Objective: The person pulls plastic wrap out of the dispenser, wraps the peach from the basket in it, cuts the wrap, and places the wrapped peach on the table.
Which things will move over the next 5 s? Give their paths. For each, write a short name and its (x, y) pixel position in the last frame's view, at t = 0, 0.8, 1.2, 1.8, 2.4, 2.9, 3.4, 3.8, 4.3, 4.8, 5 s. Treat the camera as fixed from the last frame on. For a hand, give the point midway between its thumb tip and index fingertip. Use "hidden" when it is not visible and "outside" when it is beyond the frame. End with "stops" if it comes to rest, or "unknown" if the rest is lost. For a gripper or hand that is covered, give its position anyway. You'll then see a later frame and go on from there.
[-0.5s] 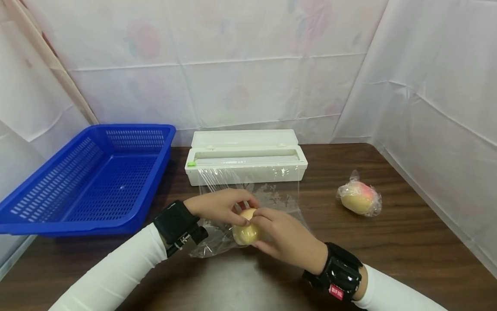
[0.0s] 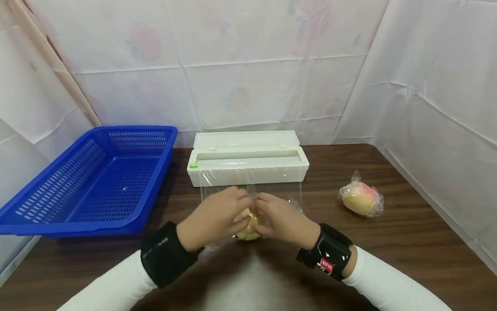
yellow-pink peach: (248, 225) (253, 216) (252, 210) (251, 203) (252, 202) (248, 203) (245, 203) (245, 203) (246, 199) (248, 195) (249, 194)
clear plastic wrap sheet: (250, 207) (252, 202) (252, 201) (251, 197) stops
left hand: (245, 216) (246, 212) (247, 205) (245, 196) stops
right hand: (245, 220) (247, 199) (251, 200) (251, 194) (252, 192) (248, 194) (246, 195) (245, 195) (245, 192) (248, 188) (248, 187)

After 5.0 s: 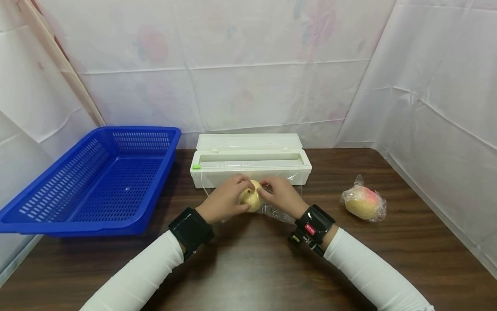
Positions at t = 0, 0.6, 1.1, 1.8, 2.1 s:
left hand: (245, 199) (246, 198) (245, 197) (210, 176) (201, 173)
right hand: (250, 189) (255, 185) (253, 186) (239, 177) (223, 168)

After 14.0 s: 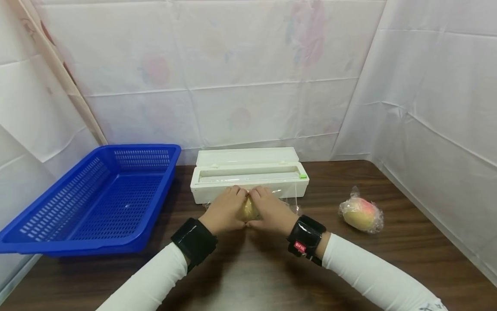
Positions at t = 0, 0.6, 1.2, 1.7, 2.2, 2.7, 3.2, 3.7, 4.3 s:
yellow-pink peach: (249, 207) (249, 206) (251, 208) (254, 229) (256, 246) (253, 249) (256, 246) (254, 238) (250, 226)
clear plastic wrap sheet: (251, 205) (250, 206) (251, 208) (255, 230) (261, 250) (259, 250) (261, 246) (262, 238) (253, 227)
left hand: (240, 211) (241, 208) (243, 207) (247, 232) (252, 252) (250, 240) (251, 245) (248, 233) (247, 213)
right hand: (241, 211) (241, 207) (246, 209) (248, 233) (251, 251) (250, 246) (253, 239) (258, 222) (249, 225)

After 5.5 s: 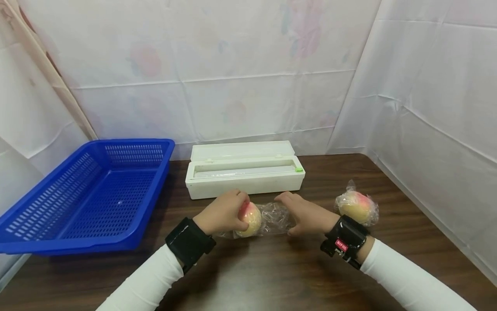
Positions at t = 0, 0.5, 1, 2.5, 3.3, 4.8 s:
clear plastic wrap sheet: (258, 219) (255, 218) (249, 218) (238, 219) (240, 219) (244, 219)
left hand: (240, 217) (239, 217) (240, 216) (212, 222) (214, 216) (232, 211)
right hand: (275, 216) (276, 216) (255, 208) (236, 219) stops

